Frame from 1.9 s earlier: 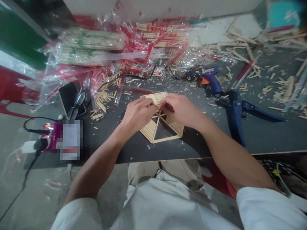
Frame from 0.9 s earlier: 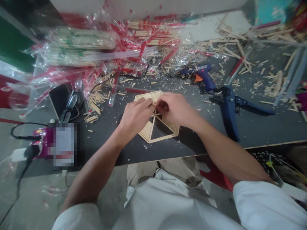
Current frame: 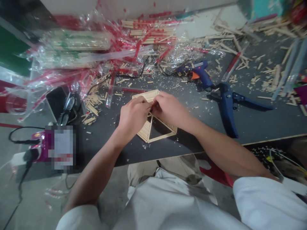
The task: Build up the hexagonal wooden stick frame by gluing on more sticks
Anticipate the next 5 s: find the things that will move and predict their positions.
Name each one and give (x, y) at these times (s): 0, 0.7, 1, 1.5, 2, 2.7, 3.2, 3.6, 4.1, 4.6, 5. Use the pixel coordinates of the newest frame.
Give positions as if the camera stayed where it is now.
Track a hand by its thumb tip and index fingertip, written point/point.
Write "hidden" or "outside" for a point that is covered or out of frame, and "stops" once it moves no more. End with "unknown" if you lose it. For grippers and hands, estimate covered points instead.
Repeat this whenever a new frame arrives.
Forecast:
blue cutting pliers: (230, 102) (230, 102) (230, 102) (230, 102) (224, 103) (229, 106) (217, 112) (167, 119) (166, 118) (164, 119) (164, 114)
left hand: (147, 107)/(150, 111) (151, 107)/(151, 106) (149, 106)/(150, 108) (149, 106)/(149, 110) (145, 105)/(147, 106) (144, 107)/(146, 107) (144, 106)/(145, 108) (146, 110)/(148, 114) (150, 111)/(150, 117) (146, 115)/(150, 117) (148, 114)/(152, 117)
right hand: (155, 108)/(154, 109) (152, 106)/(155, 103) (150, 105)/(153, 106) (149, 109)/(155, 107) (220, 100)/(220, 91) (230, 115)/(245, 109) (211, 122)/(211, 125) (167, 130)/(168, 133) (166, 132)/(165, 132) (163, 132)/(166, 132) (167, 125)/(169, 131)

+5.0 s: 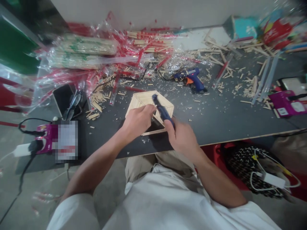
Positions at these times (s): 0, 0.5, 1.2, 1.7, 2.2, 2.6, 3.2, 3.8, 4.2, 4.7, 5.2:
blue cutting pliers: (163, 111) (161, 112) (161, 112) (161, 113) (160, 112) (161, 112) (161, 114) (161, 113) (161, 112) (186, 109) (214, 106)
left hand: (148, 111)/(151, 114) (146, 112)/(149, 117) (149, 110)/(149, 115) (146, 111)/(146, 117) (144, 112)/(147, 116) (146, 111)/(148, 116) (147, 111)/(148, 118) (149, 110)/(149, 116) (147, 110)/(150, 116) (148, 104)/(152, 105) (145, 104)/(146, 103)
right hand: (165, 120)/(166, 127) (165, 124)/(165, 131) (164, 123)/(164, 131) (165, 124)/(164, 133) (164, 124)/(162, 130) (164, 124)/(163, 127) (163, 125)/(167, 131) (164, 123)/(166, 130) (164, 123)/(167, 130) (185, 117)/(184, 125) (210, 113)/(228, 108)

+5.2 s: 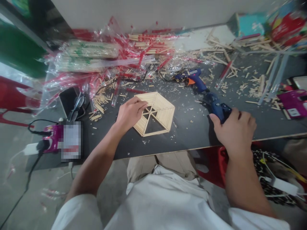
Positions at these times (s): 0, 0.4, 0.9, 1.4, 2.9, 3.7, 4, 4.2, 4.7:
right hand: (212, 114)/(232, 109) (191, 108)/(188, 103) (152, 105)/(153, 106) (152, 106)/(151, 108) (152, 105)/(152, 107) (154, 106)/(152, 108) (152, 102)/(152, 105) (150, 103)/(150, 105) (150, 106)/(151, 107)

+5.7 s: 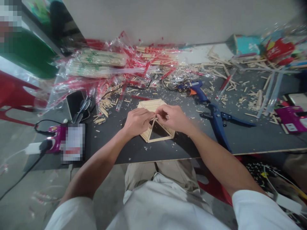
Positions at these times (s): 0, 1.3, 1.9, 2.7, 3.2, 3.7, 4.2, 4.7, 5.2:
left hand: (152, 115)/(153, 118) (152, 111)/(151, 112) (150, 111)/(151, 113) (148, 111)/(150, 112) (149, 112)/(150, 113) stops

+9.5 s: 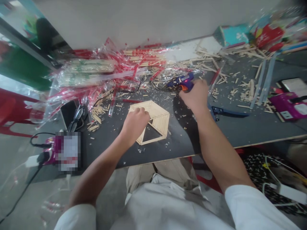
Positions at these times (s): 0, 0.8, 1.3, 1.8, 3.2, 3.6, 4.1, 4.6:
blue hot glue gun: (187, 80) (168, 86) (163, 89) (162, 90) (159, 98) (159, 98) (164, 95) (165, 95)
left hand: (138, 118)/(143, 120) (140, 107)/(141, 107) (141, 107)/(137, 103) (142, 109)/(137, 99) (137, 104)/(132, 97) stops
right hand: (181, 89)/(189, 84) (165, 97)/(171, 93) (163, 99)/(168, 98) (163, 100)/(167, 98) (164, 106)/(166, 105) (163, 106)/(166, 104) (166, 103)/(170, 100) (168, 103)/(170, 101)

